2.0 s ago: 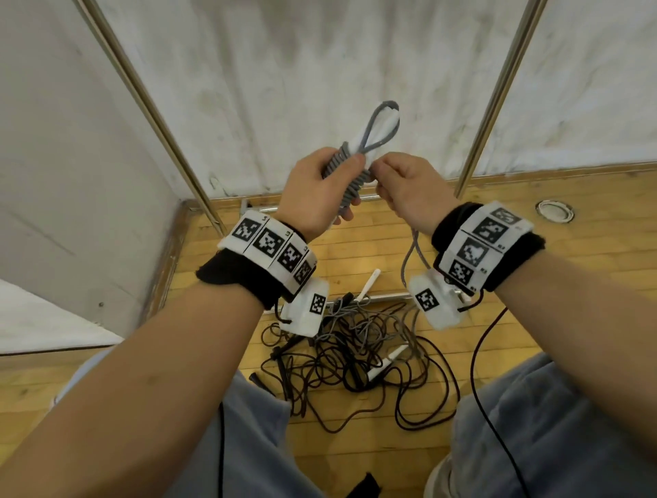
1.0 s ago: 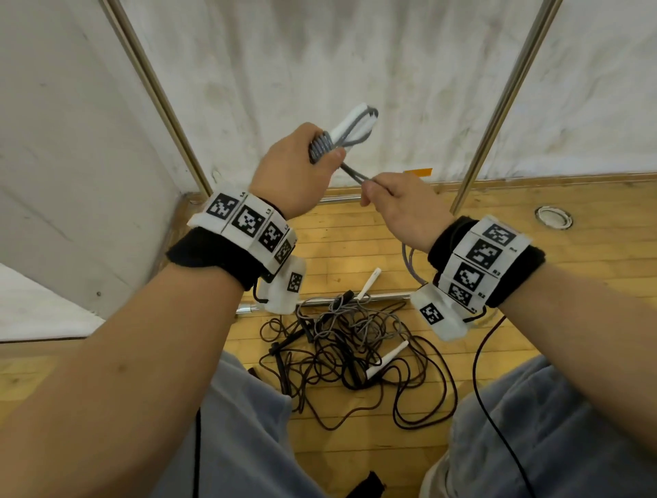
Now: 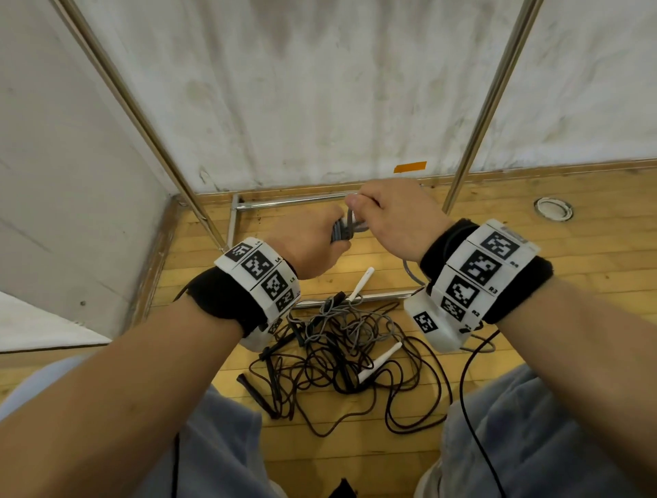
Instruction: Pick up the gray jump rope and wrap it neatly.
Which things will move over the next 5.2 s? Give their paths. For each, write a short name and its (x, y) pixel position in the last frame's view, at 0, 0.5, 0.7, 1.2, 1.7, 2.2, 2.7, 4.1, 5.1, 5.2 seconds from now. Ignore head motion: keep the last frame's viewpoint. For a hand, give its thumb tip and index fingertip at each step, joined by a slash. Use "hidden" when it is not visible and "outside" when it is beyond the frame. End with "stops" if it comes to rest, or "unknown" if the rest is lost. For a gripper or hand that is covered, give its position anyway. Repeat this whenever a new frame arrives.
gray jump rope with white handles: (343, 229) (362, 234) (360, 229) (324, 175) (311, 171) (311, 191) (335, 224) (315, 175) (309, 186) (305, 192)
left hand: (348, 238)/(342, 216) (381, 239)/(357, 243) (378, 236)/(357, 234) (332, 158)/(319, 159) (323, 158)/(315, 172) (322, 194)/(310, 182) (347, 232)/(342, 220) (340, 168)/(327, 176) (325, 183)/(312, 187) (321, 192)/(312, 189)
right hand: (349, 188)/(363, 218) (362, 169)/(376, 203) (360, 167)/(378, 199) (344, 173)/(331, 199) (343, 195)/(345, 192) (340, 208)/(358, 231) (345, 209)/(362, 236) (339, 191)/(333, 210) (345, 204)/(344, 211) (344, 204)/(349, 218)

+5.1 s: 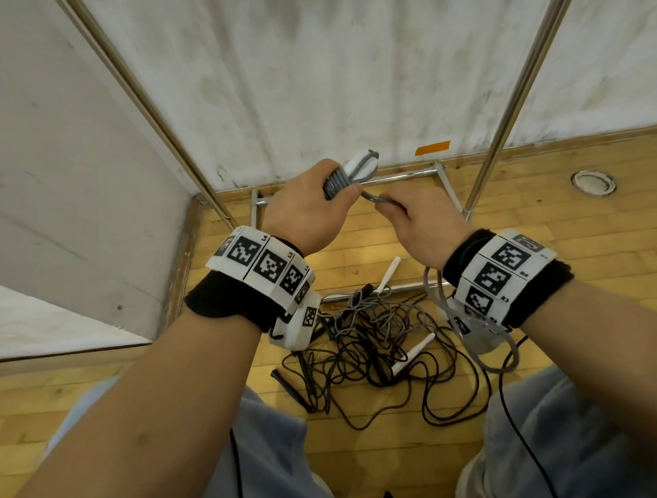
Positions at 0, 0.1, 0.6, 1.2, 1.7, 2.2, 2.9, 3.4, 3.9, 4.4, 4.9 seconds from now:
gray jump rope with white handles: (340, 182) (336, 188) (360, 212) (379, 227) (353, 210) (356, 187) (356, 209) (331, 172) (351, 216) (376, 230) (363, 182)
left hand: (357, 178)/(343, 183) (353, 188)/(342, 185) (371, 218)/(364, 208) (404, 234)/(379, 235) (375, 170)/(378, 193) (361, 134)/(370, 154) (374, 158)/(377, 189) (347, 159)/(337, 162) (361, 216)/(351, 218) (410, 239)/(373, 244) (386, 177)/(374, 183)
right hand: (379, 199)/(377, 205) (379, 199)/(383, 213) (375, 201)/(386, 221) (380, 194)/(393, 218) (380, 168)/(374, 181) (378, 169)/(381, 206) (380, 200)/(385, 219) (377, 194)/(371, 211) (378, 203)/(393, 221) (381, 192)/(383, 206) (379, 182)/(375, 200)

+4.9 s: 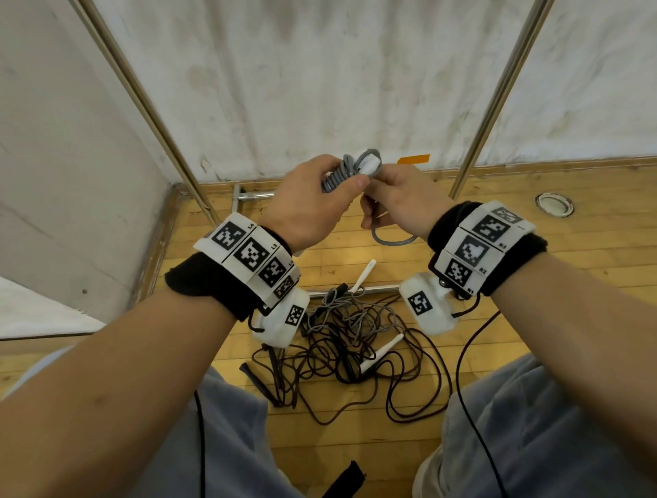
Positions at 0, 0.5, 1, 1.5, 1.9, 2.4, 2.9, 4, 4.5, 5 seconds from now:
gray jump rope with white handles: (342, 176) (328, 183) (326, 205) (324, 187) (337, 188) (327, 203) (335, 208) (333, 198) (336, 188) (329, 179)
left hand: (363, 172)/(351, 178) (346, 185)/(326, 181) (358, 187)/(340, 182) (352, 173)/(324, 170) (347, 183)/(345, 173) (357, 206)/(348, 192) (362, 200)/(343, 176) (351, 163)/(344, 160) (347, 168)/(343, 167) (339, 159)/(333, 163)
right hand: (357, 177)/(352, 194) (356, 202)/(355, 218) (362, 197)/(368, 217) (348, 202)/(352, 220) (366, 194)/(371, 217) (341, 187)/(358, 219) (355, 164)/(355, 187) (359, 175)/(349, 182) (364, 177)/(353, 186) (357, 179)/(340, 172)

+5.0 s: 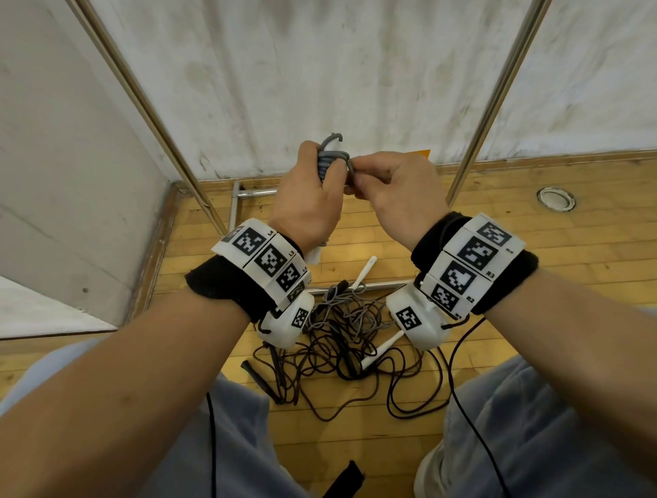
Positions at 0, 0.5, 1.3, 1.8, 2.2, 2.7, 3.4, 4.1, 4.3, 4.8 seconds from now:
gray jump rope with white handles: (328, 175) (334, 185) (333, 212) (336, 219) (333, 210) (336, 209) (332, 201) (341, 191) (345, 162) (351, 176)
left hand: (338, 155)/(332, 159) (354, 176)/(345, 166) (356, 192)/(353, 175) (370, 196)/(365, 187) (355, 173)/(354, 172) (351, 152)/(356, 173) (339, 152)/(347, 175) (350, 152)/(355, 163) (354, 161)/(354, 157) (378, 170)/(353, 161)
right hand: (356, 175)/(340, 168) (355, 170)/(350, 155) (360, 183)/(363, 174) (362, 190)/(369, 181) (350, 192)/(362, 173) (359, 184)/(362, 172) (354, 170)/(354, 164) (367, 163)/(358, 161) (357, 157)/(359, 164) (370, 165)/(381, 177)

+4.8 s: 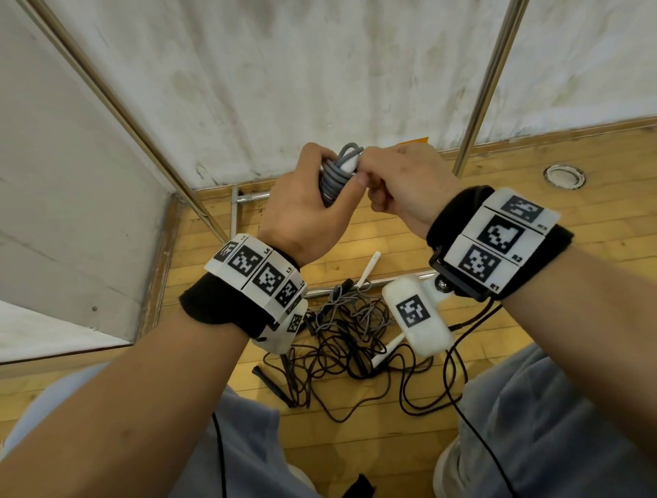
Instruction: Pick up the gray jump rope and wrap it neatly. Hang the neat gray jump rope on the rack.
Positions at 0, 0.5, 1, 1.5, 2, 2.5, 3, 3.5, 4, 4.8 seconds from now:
gray jump rope with white handles: (337, 180) (331, 170) (336, 172) (333, 167) (330, 186) (325, 154) (331, 200) (313, 201) (258, 103) hidden
left hand: (363, 171)/(338, 164) (355, 161)/(332, 165) (366, 164)/(339, 167) (356, 154)/(336, 166) (344, 131)/(334, 149) (349, 139)/(342, 138) (360, 169)/(355, 174) (343, 171)/(340, 146) (223, 5)/(241, 18) unknown
right hand: (355, 167)/(368, 179) (364, 166)/(365, 176) (365, 155)/(365, 171) (356, 152)/(351, 168) (355, 126)/(351, 151) (360, 138)/(345, 163) (368, 138)/(361, 166) (346, 120)/(344, 153) outside unknown

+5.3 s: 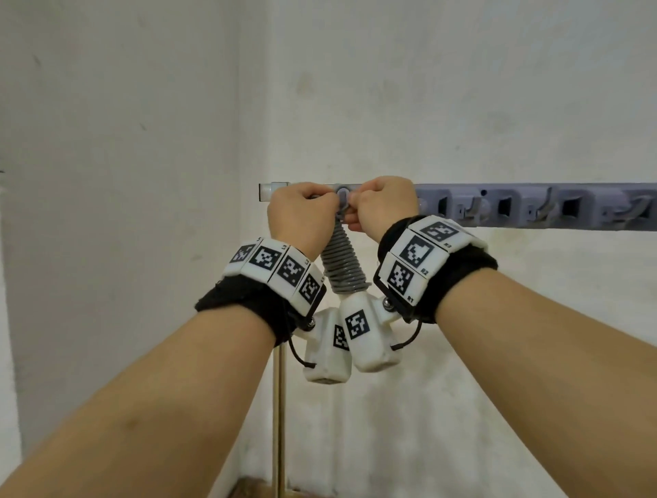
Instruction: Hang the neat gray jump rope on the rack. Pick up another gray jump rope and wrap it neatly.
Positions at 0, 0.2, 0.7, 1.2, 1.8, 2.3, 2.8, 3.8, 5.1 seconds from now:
gray jump rope with white handles: (342, 259) (339, 269) (346, 273) hidden hidden hidden hidden hidden hidden
left hand: (335, 199)/(343, 194) (338, 217)/(345, 214) (356, 303)/(347, 293) outside outside outside outside outside outside
right hand: (350, 196)/(347, 202) (351, 210)/(350, 213) (394, 325)/(388, 331) outside outside outside outside outside outside

